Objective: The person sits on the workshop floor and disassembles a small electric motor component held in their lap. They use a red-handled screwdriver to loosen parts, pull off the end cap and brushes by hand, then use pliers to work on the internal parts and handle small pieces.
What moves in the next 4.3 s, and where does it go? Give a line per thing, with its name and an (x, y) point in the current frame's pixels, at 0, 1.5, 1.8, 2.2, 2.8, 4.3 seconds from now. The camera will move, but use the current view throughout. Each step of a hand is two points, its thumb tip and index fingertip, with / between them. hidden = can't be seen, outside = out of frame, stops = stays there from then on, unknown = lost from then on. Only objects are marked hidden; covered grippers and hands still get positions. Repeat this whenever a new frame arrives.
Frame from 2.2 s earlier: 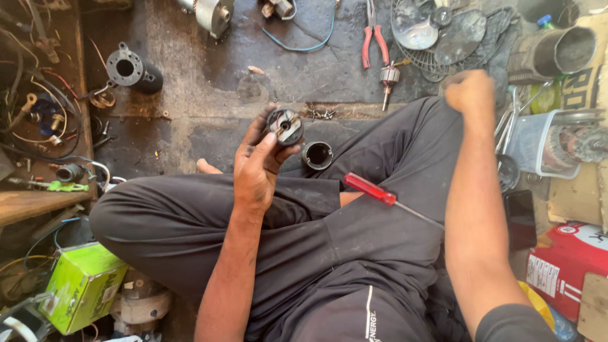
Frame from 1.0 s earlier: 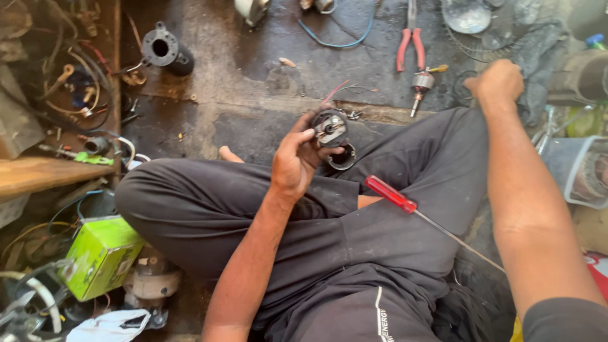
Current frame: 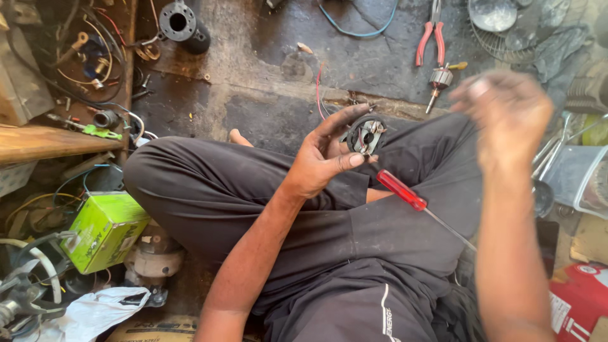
round black motor end cap with brush holder and wires: (366, 135) (357, 151) (357, 153) (354, 159) (344, 130) (377, 127)
left hand: (359, 159)/(359, 110) (348, 175)/(353, 123) (348, 178)/(354, 126) (344, 183)/(350, 131) (331, 147)/(334, 105) (372, 155)/(370, 100)
right hand: (480, 89)/(485, 82) (366, 161)/(372, 154) (364, 161)/(373, 155) (362, 161)/(371, 158) (449, 95)/(457, 90) (441, 136)/(439, 123)

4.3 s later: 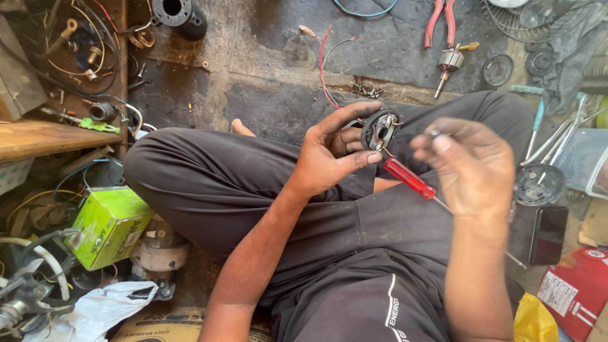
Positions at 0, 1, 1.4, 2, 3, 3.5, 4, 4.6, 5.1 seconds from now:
round black motor end cap with brush holder and wires: (379, 130) (375, 144) (375, 147) (376, 147) (377, 149) (378, 152) stops
left hand: (374, 159)/(372, 104) (373, 169)/(368, 123) (371, 172)/(368, 125) (371, 176)/(369, 122) (373, 176)/(371, 122) (374, 178)/(373, 125) stops
right hand: (442, 139)/(441, 125) (385, 162)/(387, 153) (385, 168)/(387, 157) (392, 162)/(395, 155) (391, 161)/(395, 162) (390, 163)/(395, 163) (390, 162)/(395, 161) (390, 165)/(394, 165) (391, 167)/(397, 168)

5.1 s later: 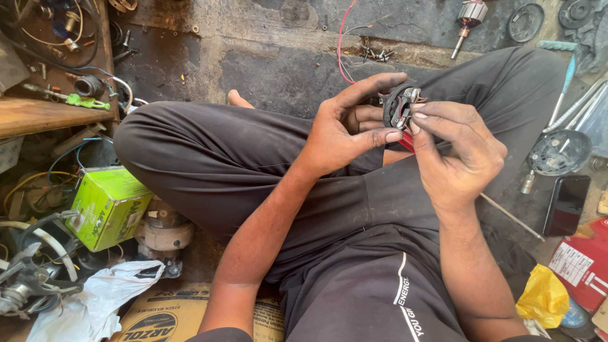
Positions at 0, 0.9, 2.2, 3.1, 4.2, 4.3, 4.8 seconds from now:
round black motor end cap with brush holder and wires: (402, 105) (392, 111) (458, 87) (442, 81) (406, 76) (386, 48) (403, 50)
left hand: (394, 136)/(394, 74) (366, 93)/(399, 80) (450, 99)/(454, 53) (426, 83)/(437, 45) (410, 97)/(406, 46) (382, 66)/(375, 17) (382, 73)/(381, 25)
right hand: (415, 119)/(423, 118) (459, 111)/(475, 102) (480, 99)/(479, 86) (499, 98)/(515, 74) (459, 100)/(465, 92) (471, 93)/(476, 87) (395, 133)/(394, 129)

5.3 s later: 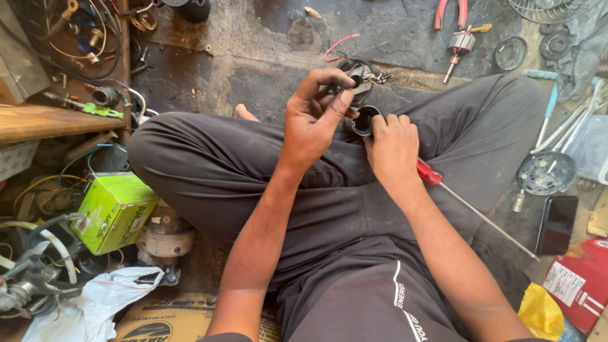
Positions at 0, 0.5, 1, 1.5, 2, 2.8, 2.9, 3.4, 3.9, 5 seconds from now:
round black motor end cap with brush holder and wires: (353, 80) (339, 88) (368, 99) (369, 81) (390, 90) (414, 118) (417, 123) (411, 137) stops
red-handled long-nose pliers: hidden hidden outside outside outside (483, 126) (488, 131) (491, 153) (435, 147) (432, 142)
small motor armature with shaft: (461, 44) (461, 44) (467, 49) (467, 53) (469, 51) (476, 41) stops
left hand: (347, 94)/(345, 83) (334, 91)/(335, 81) (371, 106)/(367, 80) (366, 90)/(365, 66) (380, 93)/(383, 71) (404, 147)/(407, 100) (405, 155)/(410, 110) (402, 165)/(412, 127) (405, 164)/(414, 119) (403, 163)/(414, 116)
right hand: (368, 137)/(377, 128) (394, 125)/(396, 113) (471, 44)/(474, 33) (469, 38)/(472, 33) (462, 7)/(475, 9) (492, 154)/(477, 134) (497, 157)/(484, 140) (491, 168)/(483, 152) (439, 163)/(442, 140) (431, 154)/(436, 138)

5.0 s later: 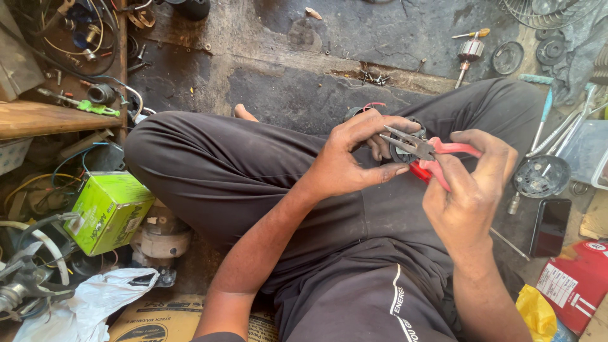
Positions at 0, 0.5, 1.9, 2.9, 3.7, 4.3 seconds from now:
red-handled long-nose pliers: (429, 152) (429, 151) (426, 149) (424, 144) (425, 146) (418, 144)
right hand: (429, 163)/(434, 147) (427, 157)/(434, 156) (429, 155)/(429, 150) (428, 155)/(426, 152) (424, 146)/(453, 137) (419, 143)/(431, 131)

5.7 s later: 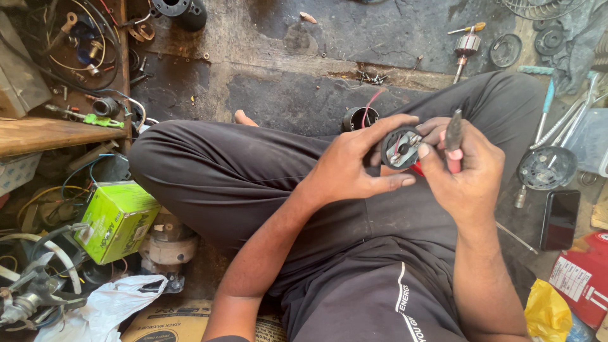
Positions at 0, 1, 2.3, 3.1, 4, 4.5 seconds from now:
round black motor end cap with brush holder and wires: (402, 148) (371, 137) (393, 144) (393, 146) (391, 145) (391, 140)
red-handled long-nose pliers: (454, 141) (503, 126) (420, 147) (419, 146) stops
left hand: (408, 180)/(412, 116) (395, 159)/(379, 102) (400, 169)/(395, 110) (400, 170)/(396, 112) (399, 170)/(393, 114) (398, 164)/(395, 109)
right hand: (424, 145)/(433, 147) (470, 129)/(485, 131) (425, 183)/(417, 164) (422, 184)/(418, 169) (420, 183)/(420, 169) (422, 173)/(419, 157)

